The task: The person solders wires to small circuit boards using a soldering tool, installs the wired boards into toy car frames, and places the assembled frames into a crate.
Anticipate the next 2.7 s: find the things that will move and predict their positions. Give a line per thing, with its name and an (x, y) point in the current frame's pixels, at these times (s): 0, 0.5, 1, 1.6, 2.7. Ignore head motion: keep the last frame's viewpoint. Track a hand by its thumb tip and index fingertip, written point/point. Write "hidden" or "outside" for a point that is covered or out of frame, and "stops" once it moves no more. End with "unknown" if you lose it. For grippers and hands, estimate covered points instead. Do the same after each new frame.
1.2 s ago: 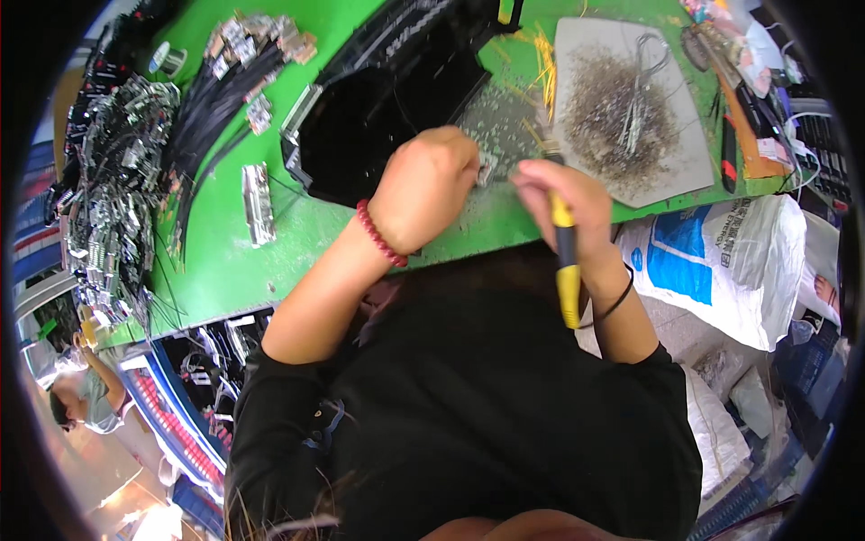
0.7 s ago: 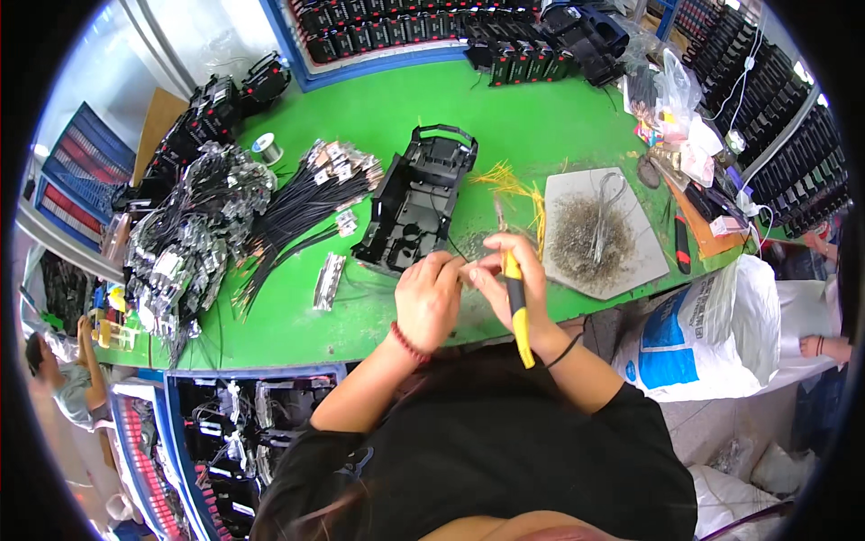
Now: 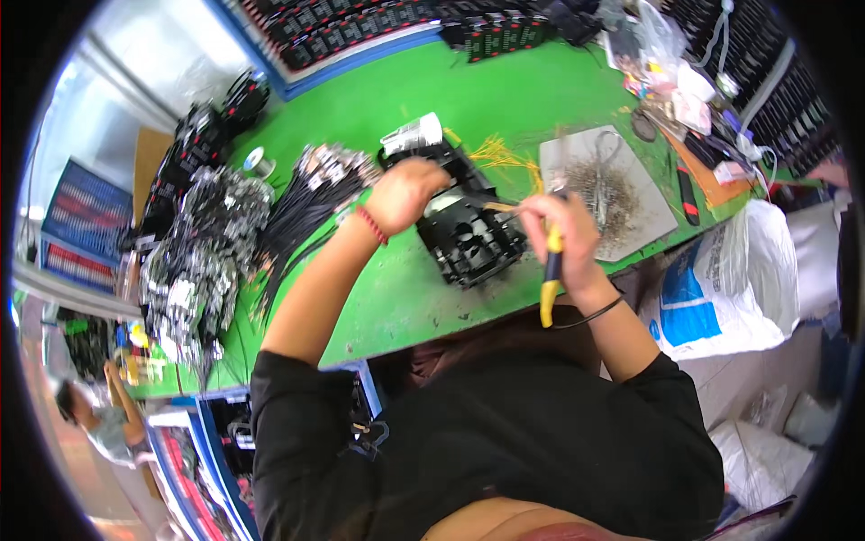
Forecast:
black toy car frame: (453, 210) (425, 224) (408, 258) (324, 437) (390, 499)
yellow and black soldering iron: (553, 254) (716, 210) (714, 137) (681, 141) hidden
left hand: (430, 192)/(442, 186) (399, 218)/(371, 224) (386, 256)/(388, 259) (328, 459)/(324, 448) (385, 523)/(390, 524)
right hand: (529, 216)/(529, 201) (704, 178)/(691, 161) (694, 122)/(691, 128) (656, 128)/(656, 131) (624, 297)/(614, 297)

